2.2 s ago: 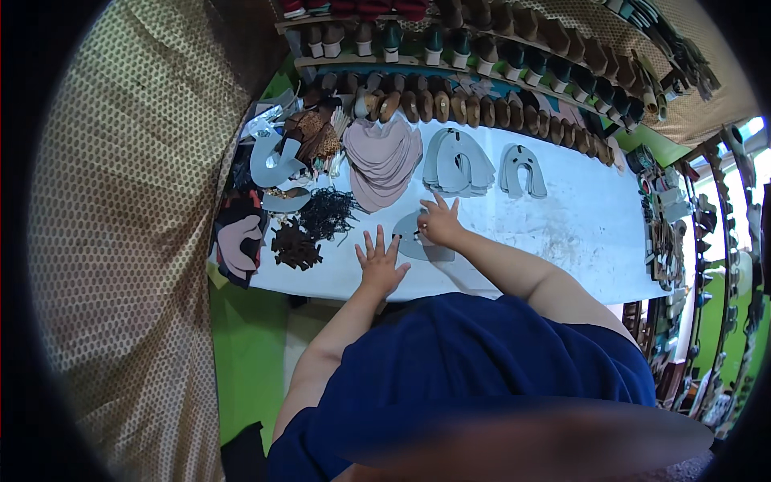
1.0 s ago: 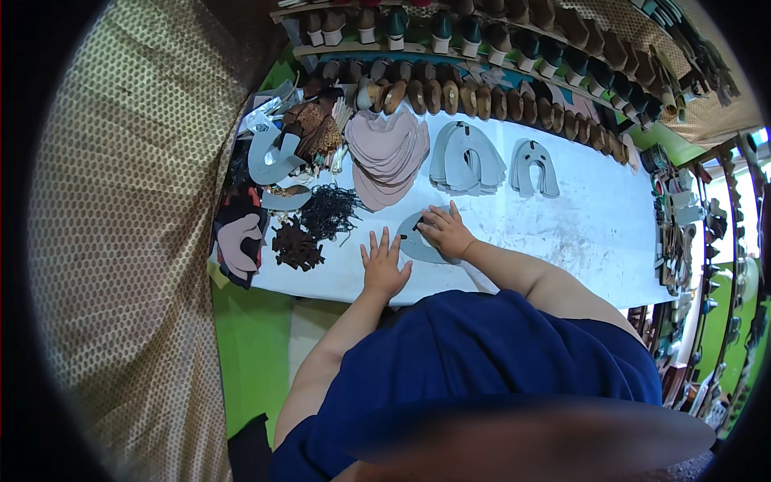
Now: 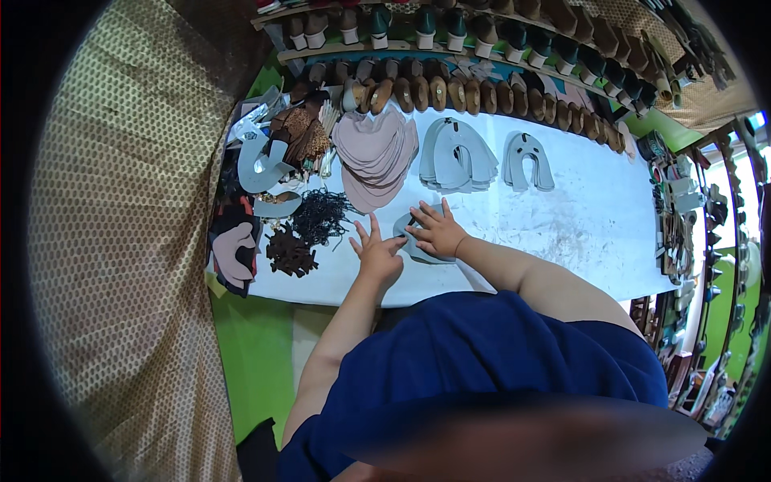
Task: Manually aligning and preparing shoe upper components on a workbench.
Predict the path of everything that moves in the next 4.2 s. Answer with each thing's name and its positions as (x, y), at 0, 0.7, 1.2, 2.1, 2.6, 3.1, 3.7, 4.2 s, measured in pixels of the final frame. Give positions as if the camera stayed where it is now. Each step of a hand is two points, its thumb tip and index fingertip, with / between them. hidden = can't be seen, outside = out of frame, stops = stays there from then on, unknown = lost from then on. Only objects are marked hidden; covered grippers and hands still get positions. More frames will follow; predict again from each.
left hand: (405, 254)/(403, 244) (405, 238)/(398, 241) (404, 234)/(400, 239) (404, 238)/(401, 233) (400, 237)/(400, 238) (397, 240)/(396, 242) (402, 246)/(394, 222) (401, 260)/(392, 229)
right hand: (418, 246)/(408, 229) (419, 246)/(409, 230) (417, 248)/(409, 230) (422, 243)/(417, 228) (422, 243)/(416, 229) (421, 243)/(416, 228) (423, 231)/(420, 211) (421, 231)/(421, 210)

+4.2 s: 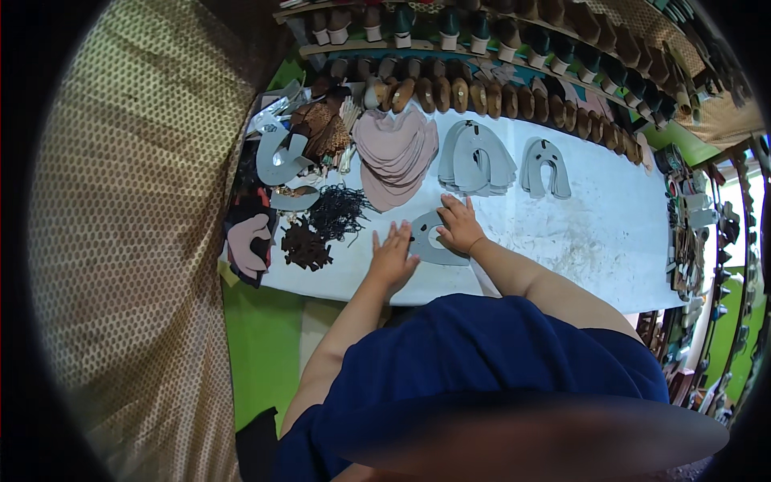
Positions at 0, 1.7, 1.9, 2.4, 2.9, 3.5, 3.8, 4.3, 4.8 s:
small dark strip: hidden (425, 259) (433, 243) (428, 242) (429, 246) hidden hidden hidden hidden
left hand: (416, 259)/(409, 227) (401, 278)/(399, 256) (400, 289)/(394, 251) unknown
right hand: (437, 231)/(439, 211) (418, 266)/(421, 261) (431, 247)/(433, 247) (430, 245)/(434, 245) (428, 258)/(434, 244) (427, 266)/(426, 246) (427, 265)/(425, 246) (427, 264)/(425, 245) (432, 266)/(431, 249)

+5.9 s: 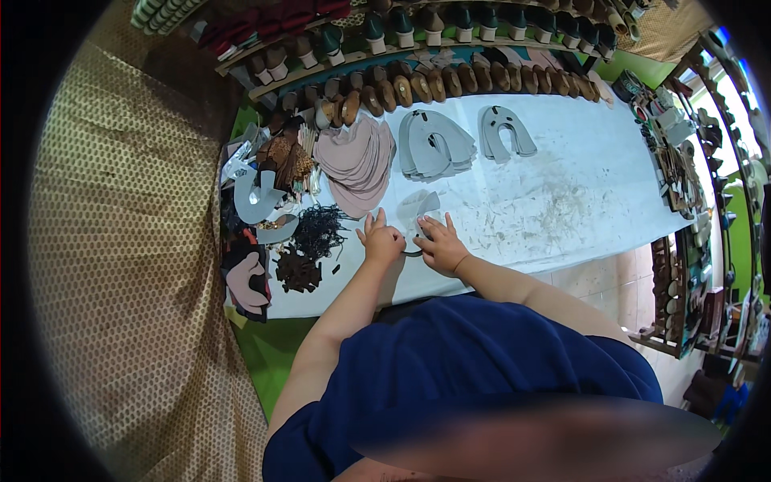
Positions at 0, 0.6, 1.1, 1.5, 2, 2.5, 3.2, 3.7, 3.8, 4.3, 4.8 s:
left hand: (401, 241)/(401, 241) (404, 241)/(395, 230) (414, 259)/(408, 229) (363, 281)/(341, 254) (348, 294)/(309, 275) (353, 288)/(315, 270) unknown
right hand: (426, 254)/(417, 241) (427, 252)/(421, 220) (424, 251)/(420, 219) (421, 258)/(410, 231) (423, 252)/(411, 230) (420, 240)/(410, 220) (421, 242)/(403, 230) (412, 229)/(405, 220) (414, 234)/(406, 226) (418, 240)/(411, 234) (421, 235)/(410, 227)

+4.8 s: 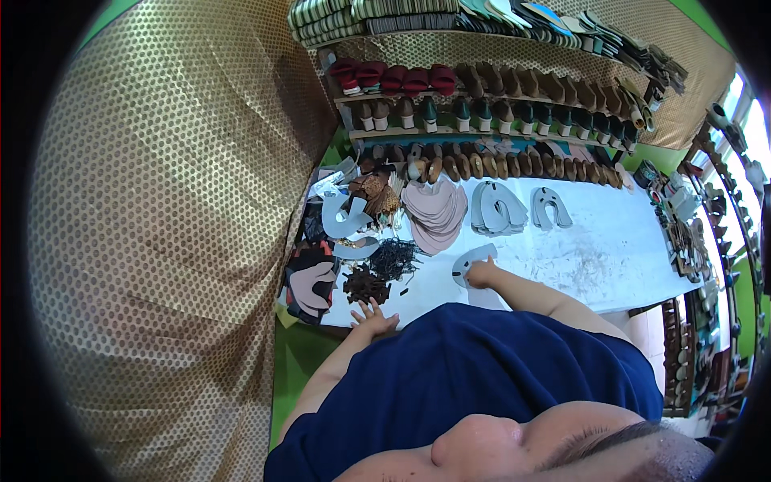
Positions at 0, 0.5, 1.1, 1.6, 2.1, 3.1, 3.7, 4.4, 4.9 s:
grey U-shaped shoe upper: (471, 266) (471, 267) (471, 268) (470, 268) (470, 267) (479, 273) (534, 272) (577, 261) (559, 225)
right hand: (475, 281)/(465, 276) (475, 283)/(462, 280) (473, 279)/(464, 275) (462, 287)/(460, 262) (467, 302)/(457, 276) (469, 270)/(465, 272) (544, 269)/(543, 265) (585, 260)/(585, 257) (561, 221)/(560, 219)

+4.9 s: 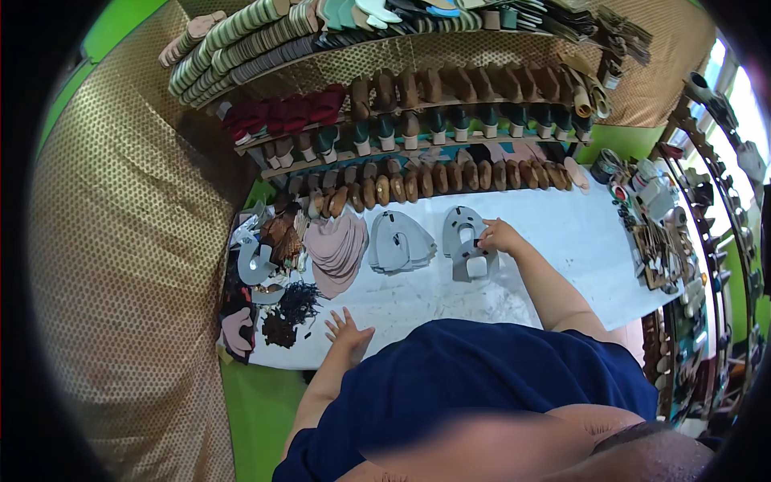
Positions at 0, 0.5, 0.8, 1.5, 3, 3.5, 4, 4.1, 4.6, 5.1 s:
grey U-shaped shoe upper: (475, 253) (467, 232) (468, 230) (466, 228) stops
grey U-shaped shoe upper: (399, 239) (399, 239) (399, 239) (399, 239) (390, 241) (385, 304) stops
right hand: (481, 246)/(481, 243) (466, 219)/(468, 215) (459, 215)/(463, 199) (438, 223)/(441, 207) (425, 261)/(420, 262) (382, 312)/(369, 297) (398, 330)/(388, 310) unknown

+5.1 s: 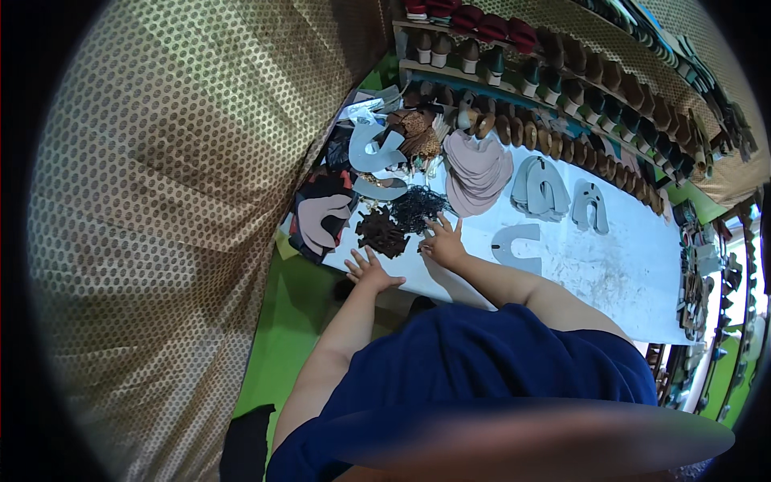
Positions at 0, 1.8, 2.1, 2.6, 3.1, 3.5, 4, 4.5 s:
small dark strip: (420, 249) (499, 240) (501, 240) (500, 240) (499, 240) (498, 241) hidden hidden
left hand: (405, 282)/(364, 247) (472, 291)/(460, 259) (472, 286)/(463, 255) (487, 256)/(480, 255) (500, 248)/(496, 248) (491, 250)/(487, 252) (494, 253)/(494, 248) (493, 246)/(491, 244)
right hand: (426, 252)/(425, 249) (502, 244)/(492, 233) (510, 252)/(501, 241) stops

